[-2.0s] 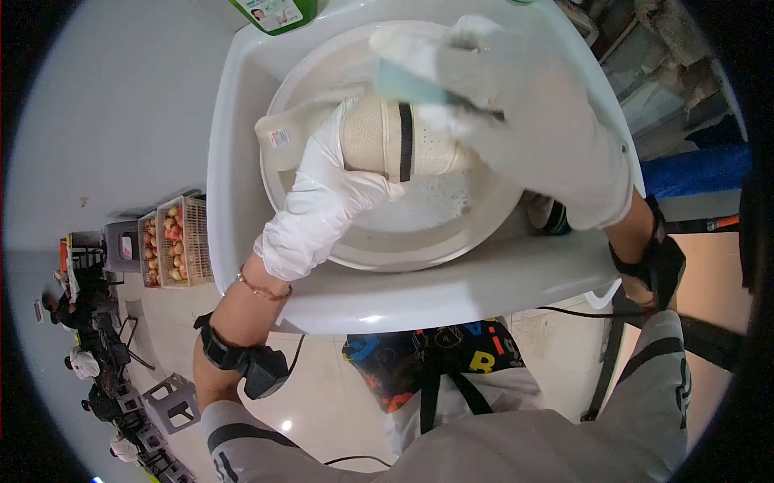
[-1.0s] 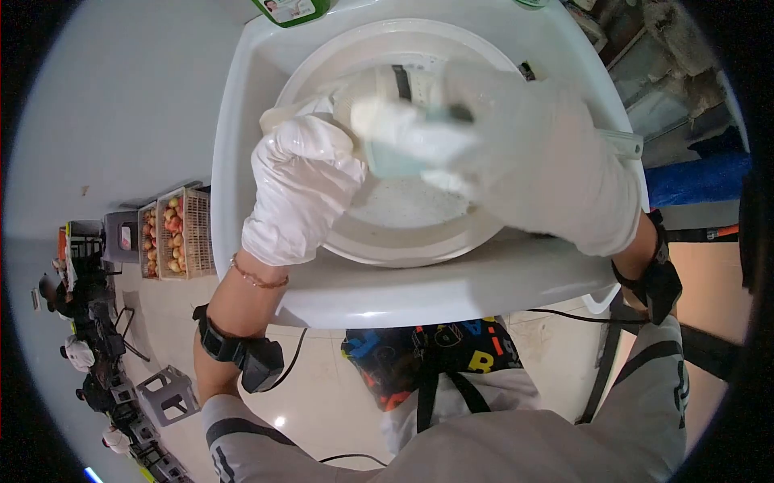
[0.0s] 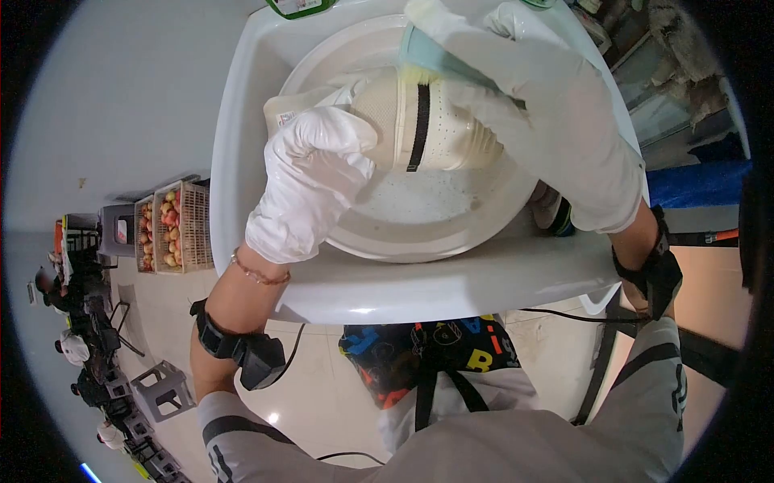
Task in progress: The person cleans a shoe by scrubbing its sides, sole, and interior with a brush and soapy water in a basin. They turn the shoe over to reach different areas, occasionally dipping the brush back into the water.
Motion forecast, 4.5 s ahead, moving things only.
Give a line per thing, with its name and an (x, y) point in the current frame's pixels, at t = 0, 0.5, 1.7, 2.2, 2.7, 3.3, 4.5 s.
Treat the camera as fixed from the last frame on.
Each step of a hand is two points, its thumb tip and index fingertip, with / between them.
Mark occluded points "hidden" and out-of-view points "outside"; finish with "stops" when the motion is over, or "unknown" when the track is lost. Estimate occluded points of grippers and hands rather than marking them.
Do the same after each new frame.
teal scrub brush with yellow bristles: (496, 85) (488, 126) (505, 73) (513, 83) (576, 107) (577, 114) (559, 131)
left hand: (370, 155)/(359, 134) (351, 147)/(351, 128) (326, 125)/(345, 100) (409, 125)/(405, 91) (404, 123)/(403, 87) (394, 151)/(390, 96) (394, 141)/(407, 90)
right hand: (469, 86)/(457, 59) (464, 130)/(430, 77) (478, 72)/(475, 52) (483, 89)/(480, 62) (510, 38)/(475, 42) (533, 57)/(504, 52) (502, 46)/(475, 72)

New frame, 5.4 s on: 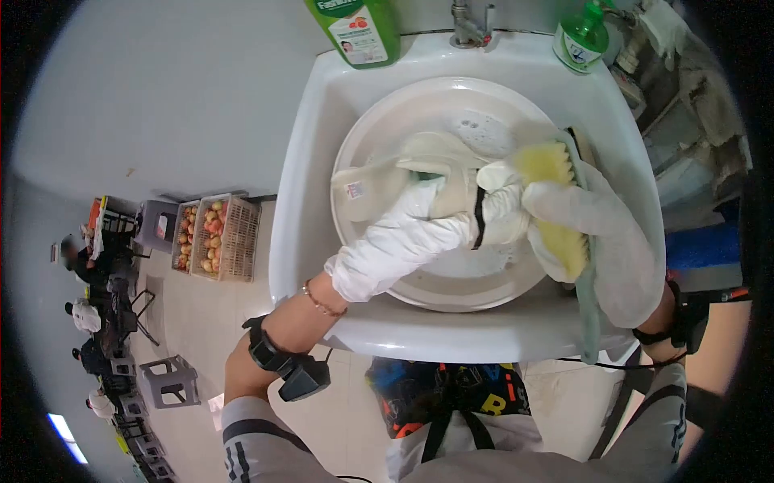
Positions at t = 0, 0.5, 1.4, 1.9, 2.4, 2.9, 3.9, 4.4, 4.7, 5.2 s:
cream shoe with black strap: (453, 196) (452, 194) (461, 205) (463, 206) (465, 209) (465, 212) (463, 207) (466, 210) (465, 208) (451, 195)
teal scrub brush with yellow bristles: (574, 229) (605, 204) (556, 191) (563, 182) (557, 184) (551, 197) (546, 199) (563, 165) (496, 146) (509, 138)
left hand: (468, 229)/(478, 198) (463, 206)/(466, 172) (471, 216)/(465, 175) (476, 225)/(472, 184) (485, 226)/(484, 182) (478, 225)/(476, 185) (471, 225)/(470, 179) (472, 231)/(473, 188) (470, 246)/(466, 189) (464, 226)/(480, 183)
right hand: (545, 181)/(519, 174) (595, 141)/(555, 107) (531, 212)/(502, 149) (544, 194)/(539, 156) (540, 198)/(522, 144) (527, 208)/(530, 169) (537, 204)/(537, 165) (535, 157)/(528, 132) (483, 151)/(486, 143) (516, 154)/(500, 143)

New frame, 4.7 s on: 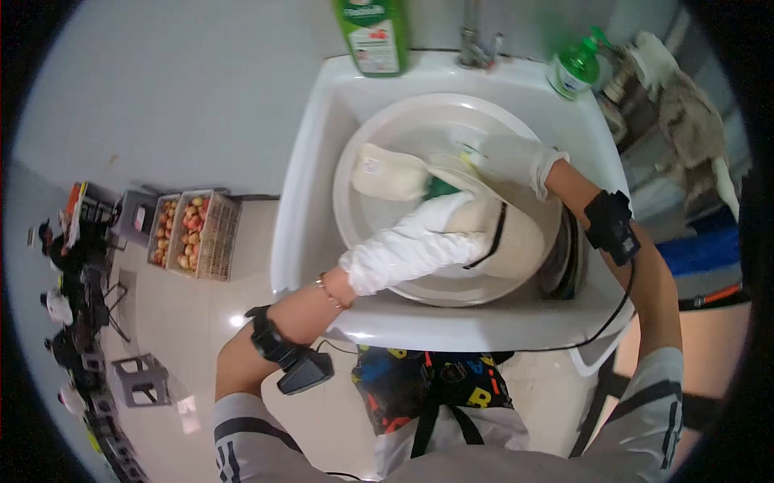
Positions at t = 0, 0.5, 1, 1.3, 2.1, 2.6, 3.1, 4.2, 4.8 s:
cream shoe with black strap: (466, 211) (461, 197) (458, 192) (461, 196) (464, 206) (458, 181) (450, 189) (461, 190) (459, 196)
teal scrub brush with yellow bristles: (486, 161) (502, 154) (536, 159) (542, 169) (542, 203) (534, 246) (530, 160) (546, 158) (527, 186)
left hand: (472, 243)/(466, 195) (472, 223)/(485, 189) (461, 206)/(467, 176) (472, 213)/(469, 180) (452, 205)/(464, 183) (428, 178)/(446, 163) (429, 176)/(452, 175) (472, 206)/(476, 180) (482, 224)/(483, 193)
right hand: (474, 164)/(477, 157) (508, 168)/(493, 157) (509, 165)/(487, 135) (517, 174)/(491, 148) (519, 205)/(498, 165) (508, 273)/(482, 238) (508, 202)/(482, 178) (519, 165)/(510, 129) (509, 207)/(491, 137)

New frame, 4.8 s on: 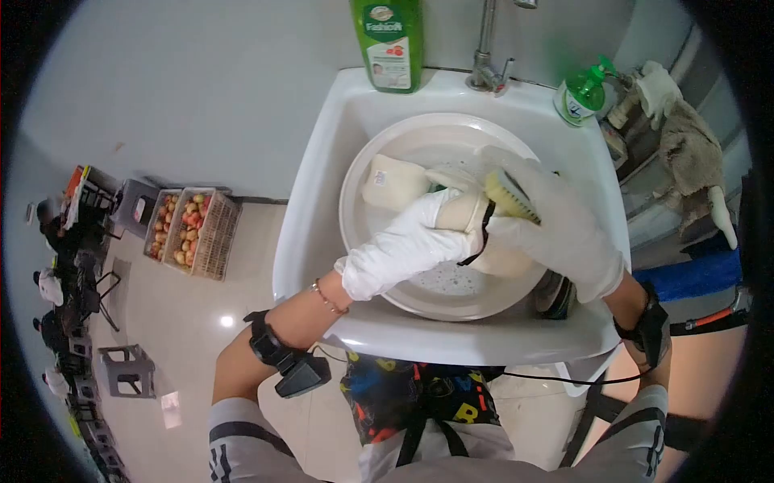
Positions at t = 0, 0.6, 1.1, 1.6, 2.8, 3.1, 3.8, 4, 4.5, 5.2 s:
cream shoe with black strap: (460, 214) (440, 196) (441, 196) (450, 206) (449, 212) (454, 217) (456, 222) (453, 223) (461, 229) (456, 210)
teal scrub brush with yellow bristles: (526, 208) (510, 240) (501, 225) (492, 264) (510, 195) (512, 184) (525, 197) (514, 206) (520, 199) (528, 188)
left hand: (481, 242)/(483, 212) (459, 230)/(463, 196) (470, 257)/(490, 220) (445, 286)/(474, 249) (466, 224)/(468, 200) (463, 233)/(468, 215) (465, 247)/(478, 223) (468, 244)/(476, 223) (471, 249)/(485, 234) (451, 223)/(458, 185)
right hand: (507, 227)/(495, 159) (483, 241)/(452, 195) (484, 261)/(442, 220) (480, 291)/(455, 267) (476, 182)/(469, 173) (479, 166)/(470, 163) (498, 202)/(481, 167) (487, 220)/(467, 180) (468, 177)/(463, 160) (504, 165)/(486, 128)

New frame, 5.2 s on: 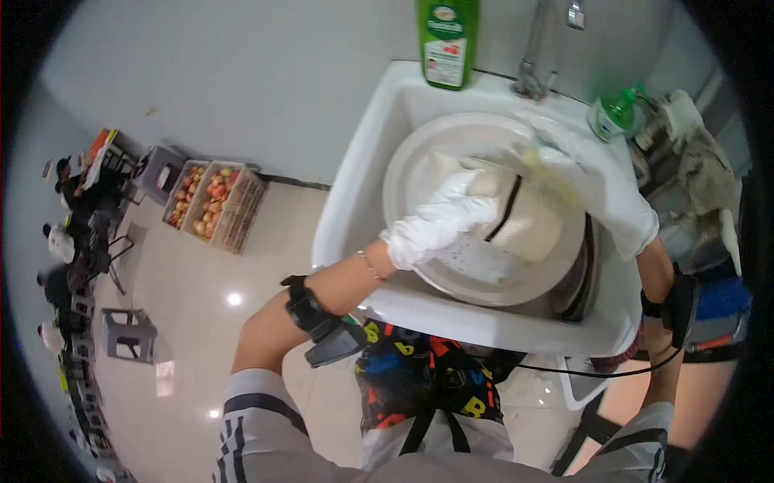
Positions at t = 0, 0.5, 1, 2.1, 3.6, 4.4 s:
teal scrub brush with yellow bristles: (566, 181) (548, 210) (555, 214) (551, 217) (547, 210) (557, 190)
left hand: (492, 210)/(499, 177) (498, 215)/(506, 208) (501, 216)/(506, 202) (512, 228)/(513, 219) (510, 230)/(515, 218) (494, 207)/(494, 179)
right hand: (548, 158)/(534, 125) (514, 214)/(502, 185) (524, 205)/(519, 166) (530, 209)/(527, 160) (535, 203)/(531, 157) (545, 182)/(546, 151)

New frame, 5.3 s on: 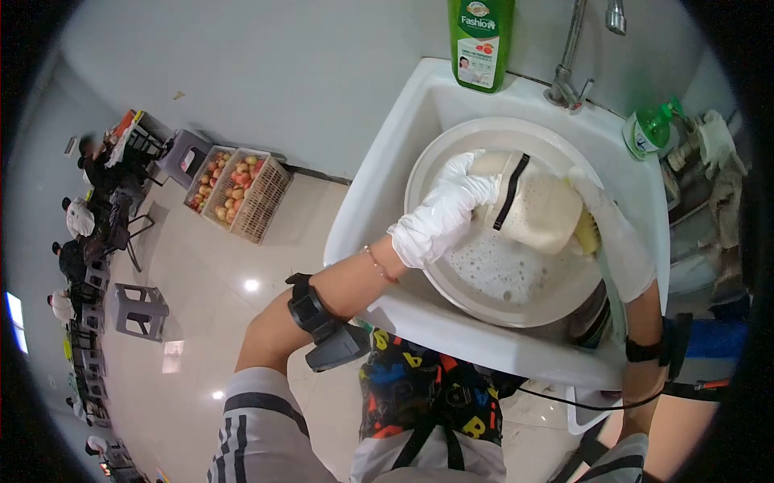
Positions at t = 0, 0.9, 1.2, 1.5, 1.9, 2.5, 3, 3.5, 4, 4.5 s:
cream shoe with black strap: (502, 191) (508, 206) (508, 214) (496, 188) (496, 175) (511, 214) (520, 239) (505, 251) (508, 256) (513, 254)
teal scrub brush with yellow bristles: (599, 248) (579, 262) (578, 262) (562, 237) (550, 236) (606, 220) (581, 219) (556, 281) (550, 276) (556, 263)
left hand: (505, 188)/(508, 164) (521, 226)/(523, 191) (518, 231)/(521, 198) (501, 186)/(516, 176) (502, 173)/(514, 159) (528, 225)/(545, 201) (502, 270)/(515, 247) (512, 298)/(519, 265) (514, 266)/(522, 265) (507, 277)/(519, 268)
right hand: (579, 183)/(561, 186) (577, 187)/(549, 187) (566, 200)/(547, 200) (549, 205)/(540, 203) (537, 227)/(533, 219) (602, 195)/(594, 171) (567, 198)/(553, 191) (534, 268)/(539, 221) (522, 245)/(531, 206) (529, 250)/(539, 210)

